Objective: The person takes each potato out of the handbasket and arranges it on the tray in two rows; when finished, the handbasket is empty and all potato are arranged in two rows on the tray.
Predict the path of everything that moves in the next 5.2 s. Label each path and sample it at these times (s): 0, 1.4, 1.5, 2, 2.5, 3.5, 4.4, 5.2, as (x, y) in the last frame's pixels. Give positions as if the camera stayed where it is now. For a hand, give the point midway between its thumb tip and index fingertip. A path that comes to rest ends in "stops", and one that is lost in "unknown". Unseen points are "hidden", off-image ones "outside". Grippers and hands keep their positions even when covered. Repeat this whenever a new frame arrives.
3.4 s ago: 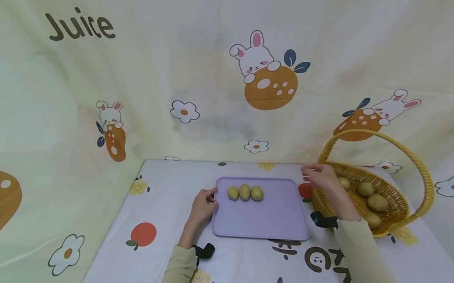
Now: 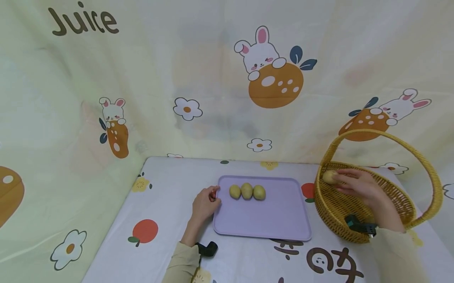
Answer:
small yellow potato: (330, 177) (280, 188) (279, 190) (275, 192) stops
right hand: (336, 173) (286, 186) (284, 188) (281, 189) (280, 191) (281, 190) (285, 185) (303, 171)

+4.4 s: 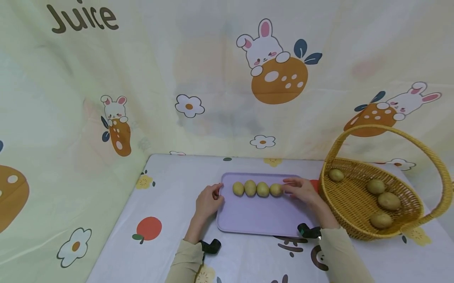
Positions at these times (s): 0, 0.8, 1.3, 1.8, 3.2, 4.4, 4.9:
right hand: (288, 182) (307, 168) (331, 164) (346, 168) unknown

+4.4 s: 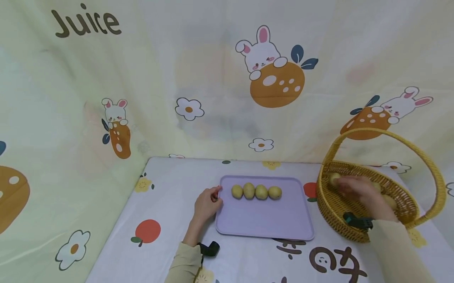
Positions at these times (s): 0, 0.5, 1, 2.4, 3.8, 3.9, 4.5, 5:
small yellow potato: hidden (334, 177) (325, 176) (270, 195) (243, 205) (243, 205) (241, 206) (239, 205)

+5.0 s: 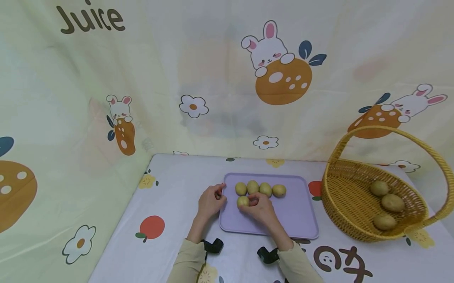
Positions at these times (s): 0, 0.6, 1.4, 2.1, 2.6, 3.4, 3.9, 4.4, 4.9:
right hand: (251, 202) (250, 200) (264, 195) (295, 184) (318, 172) (363, 178) (371, 174) (392, 177) (379, 187)

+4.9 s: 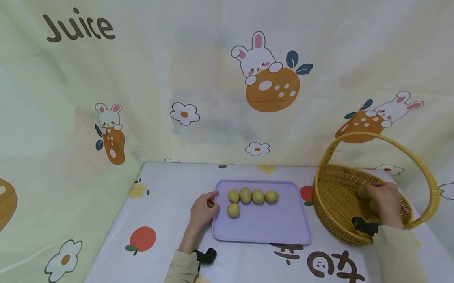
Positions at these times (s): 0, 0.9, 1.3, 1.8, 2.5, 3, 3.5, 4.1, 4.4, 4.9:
yellow potato: (364, 192) (352, 192) (352, 195) (350, 190) (332, 184) (311, 182) (289, 190) (261, 204) (255, 208) (251, 210)
right hand: (367, 189) (359, 187) (357, 192) (355, 189) (337, 182) (319, 180) (296, 187) (269, 200) (263, 204) (260, 207)

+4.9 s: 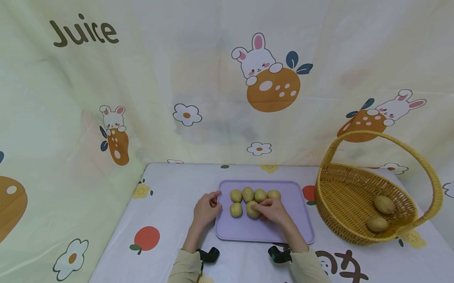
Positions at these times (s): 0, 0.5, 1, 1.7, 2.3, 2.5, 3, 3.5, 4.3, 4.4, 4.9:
right hand: (262, 206) (261, 206) (261, 206) (261, 206) (262, 206) (262, 206) (262, 206) (264, 205) (297, 192) (306, 190) (344, 190)

